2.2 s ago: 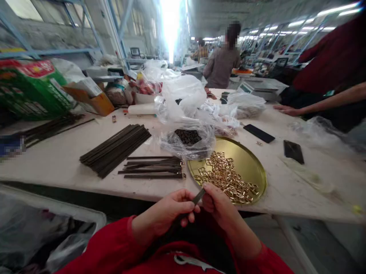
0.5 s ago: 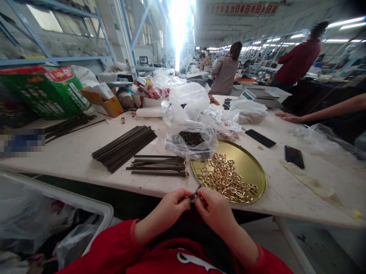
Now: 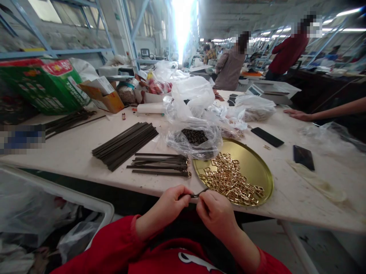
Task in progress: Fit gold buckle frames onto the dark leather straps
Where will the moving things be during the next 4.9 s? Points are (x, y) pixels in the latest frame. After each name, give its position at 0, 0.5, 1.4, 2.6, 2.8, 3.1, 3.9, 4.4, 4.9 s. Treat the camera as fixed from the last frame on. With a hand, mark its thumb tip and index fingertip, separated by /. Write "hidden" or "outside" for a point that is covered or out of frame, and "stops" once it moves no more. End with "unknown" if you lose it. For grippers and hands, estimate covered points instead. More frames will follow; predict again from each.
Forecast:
dark leather strap: (196, 196) (197, 189) (199, 194) (191, 193) (190, 193) (192, 190) (195, 187) (190, 187) (183, 197)
left hand: (190, 197)/(195, 200) (194, 193)/(192, 198) (199, 199)/(200, 207) unknown
right hand: (202, 199)/(201, 208) (198, 193)/(198, 203) (198, 198)/(197, 202) unknown

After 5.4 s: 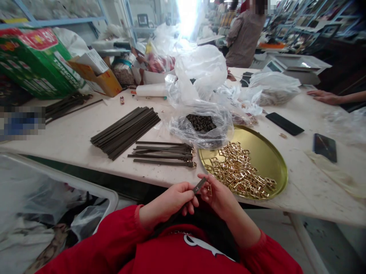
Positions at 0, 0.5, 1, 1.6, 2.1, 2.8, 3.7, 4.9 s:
dark leather strap: (198, 187) (197, 188) (196, 166) (188, 153) (194, 167) (200, 168) (195, 162) (190, 179)
gold buckle frame: (209, 191) (209, 191) hidden hidden hidden hidden hidden (202, 178)
small dark keeper loop: hidden hidden hidden hidden (203, 162) (196, 170) (191, 166) (186, 182)
left hand: (194, 196)/(199, 196) (192, 196)/(195, 197) (194, 169)/(193, 175) (187, 156)/(187, 160) (193, 169)/(193, 175) (194, 175)/(196, 174) (196, 170)/(195, 172) (186, 185)/(182, 194)
right hand: (207, 174)/(200, 176) (210, 187)/(207, 174) (219, 127)/(217, 134) (204, 128)/(202, 133) (207, 160)/(208, 163) (202, 172)/(199, 170) (201, 170)/(198, 164) (205, 179)/(203, 171)

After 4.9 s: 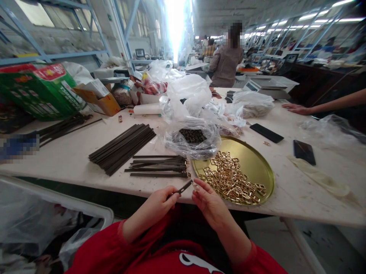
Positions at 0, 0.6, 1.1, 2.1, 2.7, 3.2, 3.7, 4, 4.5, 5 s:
dark leather strap: (184, 188) (183, 188) (182, 193) (183, 197) (187, 195) (192, 198) (196, 195) (194, 192) (195, 193) (197, 194)
gold buckle frame: (194, 186) (194, 188) (191, 191) (195, 196) (193, 194) (195, 196) (190, 199) (188, 197) (189, 200) (190, 202)
left hand: (180, 194)/(177, 203) (178, 193)/(176, 202) (177, 197)/(177, 207) (175, 200)/(176, 208) (183, 197)/(182, 207) (191, 200)/(192, 211) (193, 198)/(195, 204) (190, 197)/(192, 202) (190, 206)/(191, 207) (192, 203)/(190, 209)
right hand: (197, 187)/(196, 179) (195, 184)/(194, 178) (193, 188)/(191, 183) (195, 193)/(190, 187) (194, 190)/(189, 186) (198, 191)/(195, 186) (192, 195)/(191, 194) (192, 195)/(189, 190) (189, 199)/(190, 198) (192, 198)/(193, 201)

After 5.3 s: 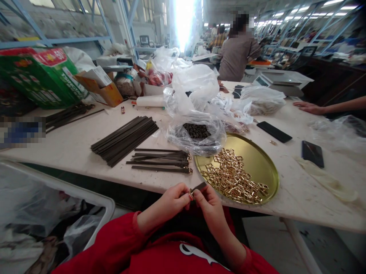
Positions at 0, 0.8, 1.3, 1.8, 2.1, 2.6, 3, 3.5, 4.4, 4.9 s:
dark leather strap: (198, 188) (190, 195) (191, 216) (195, 216) (194, 208) (190, 199) (188, 197) (189, 203) (184, 167) (184, 164)
gold buckle frame: (192, 195) (190, 193) (191, 207) (196, 214) (195, 207) (192, 199) (190, 196) (195, 203) (186, 167) (185, 165)
left hand: (192, 196)/(189, 200) (190, 194)/(187, 200) (192, 211)/(190, 215) (194, 217)/(192, 219) (196, 209)/(193, 213) (191, 204)/(190, 207) (189, 203)/(190, 205) (188, 213)/(198, 202) (187, 165)/(185, 170) (186, 160)/(184, 167)
right hand: (195, 191)/(196, 194) (194, 193)/(189, 191) (192, 223)/(194, 219) (196, 220)/(202, 217) (197, 207)/(201, 203) (194, 199)/(197, 197) (195, 205)/(191, 202) (198, 199)/(196, 194) (197, 133)/(196, 134) (198, 134)/(195, 132)

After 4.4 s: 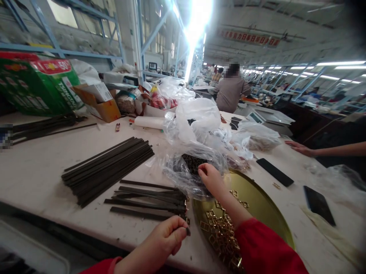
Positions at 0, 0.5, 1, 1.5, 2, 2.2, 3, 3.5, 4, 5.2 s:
dark leather strap: (186, 229) (186, 226) (192, 226) (189, 233) (190, 238) (186, 236) outside outside (199, 268) outside
gold buckle frame: (189, 231) (188, 228) (192, 240) (191, 242) (188, 236) (188, 235) (197, 270) outside (207, 273) outside
small dark keeper loop: hidden hidden (197, 222) (194, 232) (192, 238) (190, 237) outside hidden hidden outside
left hand: (190, 229)/(186, 234) (190, 223)/(186, 228) (196, 229)/(195, 231) (190, 236)/(190, 233) (186, 242)/(194, 231) (185, 244)/(192, 223) (191, 273)/(189, 242) outside/(198, 266) outside/(203, 257) outside
right hand: (200, 171)/(199, 171) (201, 172)/(198, 169) (199, 228)/(196, 220) (198, 238)/(195, 227) (190, 245)/(190, 232) (196, 243)/(191, 231) outside/(198, 270) outside outside/(199, 260) outside

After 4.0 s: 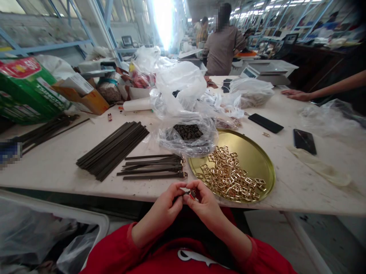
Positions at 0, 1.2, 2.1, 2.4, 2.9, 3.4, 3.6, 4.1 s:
dark leather strap: (188, 193) (184, 209) (182, 214) (180, 215) (182, 216) (184, 216) (183, 217) (179, 206)
gold buckle frame: (193, 195) (188, 207) (191, 207) (192, 207) hidden hidden hidden hidden
left hand: (185, 198)/(190, 187) (185, 209)/(185, 216) (182, 217)/(180, 223) (177, 218)/(180, 219) (181, 222)/(178, 229) (182, 221)/(180, 226) (179, 223)/(177, 233) (179, 210)/(174, 221)
right hand: (185, 197)/(187, 190) (189, 204)/(189, 202) (186, 210)/(185, 213) (191, 206)/(188, 204) (191, 212)/(184, 206) (190, 215)/(183, 207) (190, 212)/(183, 206) (182, 204)/(176, 198)

